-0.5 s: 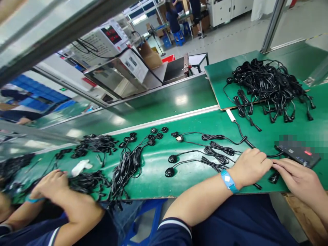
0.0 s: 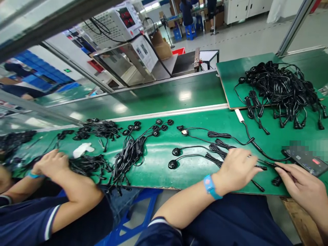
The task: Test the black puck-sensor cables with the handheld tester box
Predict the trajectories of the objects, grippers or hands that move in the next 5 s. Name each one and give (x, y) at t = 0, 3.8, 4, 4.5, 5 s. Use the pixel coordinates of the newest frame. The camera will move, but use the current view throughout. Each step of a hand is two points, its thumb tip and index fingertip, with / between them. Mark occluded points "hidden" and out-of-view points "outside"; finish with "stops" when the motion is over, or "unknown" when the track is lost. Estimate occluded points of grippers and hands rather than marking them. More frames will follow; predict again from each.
small pale metal disc: (184, 132) (184, 132) (174, 148) (184, 138) (184, 138)
left hand: (211, 172)/(205, 163) (132, 142)/(128, 137) (139, 138)/(133, 132) (137, 138)/(134, 133) (136, 139)/(133, 135)
right hand: (230, 172)/(227, 166) (264, 187)/(270, 178) (255, 186)/(266, 177) (260, 185)/(264, 176) (261, 185)/(266, 175)

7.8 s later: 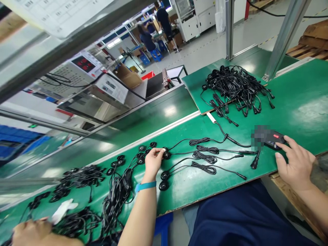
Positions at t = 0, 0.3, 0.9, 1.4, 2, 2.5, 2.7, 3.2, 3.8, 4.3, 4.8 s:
black puck-sensor cable: (208, 150) (208, 150) (197, 136) (189, 135) (179, 133) (165, 135) (173, 133) (173, 133) (173, 133) (173, 133) (191, 136)
black puck-sensor cable: (199, 141) (199, 141) (199, 141) (199, 141) (188, 124) (182, 125) (188, 125) (201, 127) (198, 124) stops
small pale metal disc: (163, 150) (163, 143) (161, 128) stops
left hand: (115, 151)/(113, 153) (120, 147)/(116, 146) (200, 159)/(192, 160) (197, 160)/(190, 163) (180, 142)/(177, 141) (181, 149)/(178, 150) (183, 147)/(181, 150) (192, 151)/(189, 153) (149, 152)/(144, 154) (190, 149)/(189, 151) (196, 151)/(196, 154)
right hand: (227, 155)/(228, 146) (228, 155)/(233, 146) (204, 157)/(200, 154) (208, 155)/(206, 155) (206, 153)/(203, 149) unknown

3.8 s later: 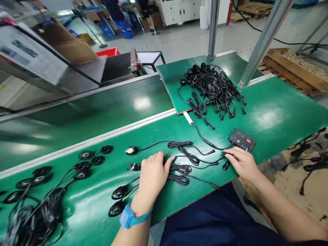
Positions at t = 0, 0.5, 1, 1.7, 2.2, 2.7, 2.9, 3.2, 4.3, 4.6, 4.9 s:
black puck-sensor cable: (189, 156) (189, 156) (172, 146) (170, 139) (179, 143) (175, 145) (170, 144) stops
left hand: (121, 159)/(115, 161) (165, 154)/(164, 156) (171, 157)/(170, 159) (175, 159)/(177, 160) (121, 153)/(112, 150) (93, 160)/(81, 156) (89, 163)/(75, 159) (89, 164)/(76, 159) (86, 165)/(80, 160) (84, 167)/(79, 160) (82, 166)/(75, 156)
right hand: (178, 157)/(174, 154) (178, 157)/(174, 154) (179, 158)/(175, 155) (183, 158)/(181, 156) (177, 159)/(176, 154) stops

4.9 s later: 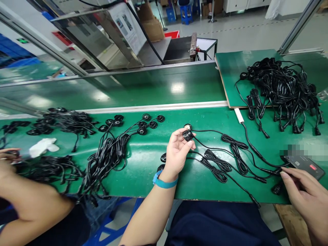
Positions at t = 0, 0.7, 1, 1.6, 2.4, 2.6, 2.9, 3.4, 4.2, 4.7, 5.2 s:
left hand: (143, 144)/(136, 132) (135, 139)/(139, 132) (136, 140)/(140, 132) (134, 139)/(138, 139) (135, 137)/(139, 140) (135, 137)/(139, 140) (139, 140)/(142, 136) (139, 140)/(144, 132) (146, 151)/(146, 146) (154, 159)/(152, 144) (165, 162)/(161, 148)

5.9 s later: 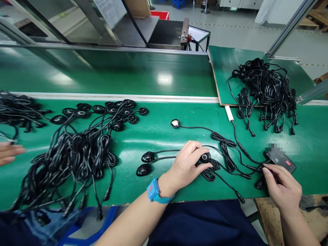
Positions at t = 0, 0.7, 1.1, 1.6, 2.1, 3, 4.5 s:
black puck-sensor cable: (228, 159) (230, 160) (230, 159) (232, 159) (224, 156) (224, 158) (223, 187)
small pale metal disc: (175, 122) (175, 122) (175, 122) (175, 122) (175, 122) (175, 122) (181, 133)
left hand: (162, 167)/(160, 154) (161, 166)/(160, 153) (161, 166)/(163, 157) (159, 167)/(164, 158) (146, 155)/(138, 143) (125, 140)/(122, 133) (129, 130)/(122, 119)
right hand: (216, 171)/(215, 170) (216, 171)/(215, 169) (215, 171)/(215, 169) (215, 171)/(214, 169) (216, 171)/(215, 170) (216, 172)/(216, 170) (234, 184)/(237, 177)

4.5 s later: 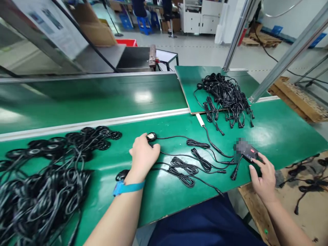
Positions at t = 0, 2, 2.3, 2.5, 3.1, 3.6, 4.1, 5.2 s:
small pale metal disc: (151, 136) hidden hidden hidden (148, 161) (119, 237) stops
left hand: (105, 144)/(97, 135) (97, 137)/(97, 141) (87, 136)/(89, 138) (85, 138)/(86, 140) (91, 143)/(90, 141) (166, 180)/(170, 171) (165, 178)/(167, 168) (168, 176)/(164, 170)

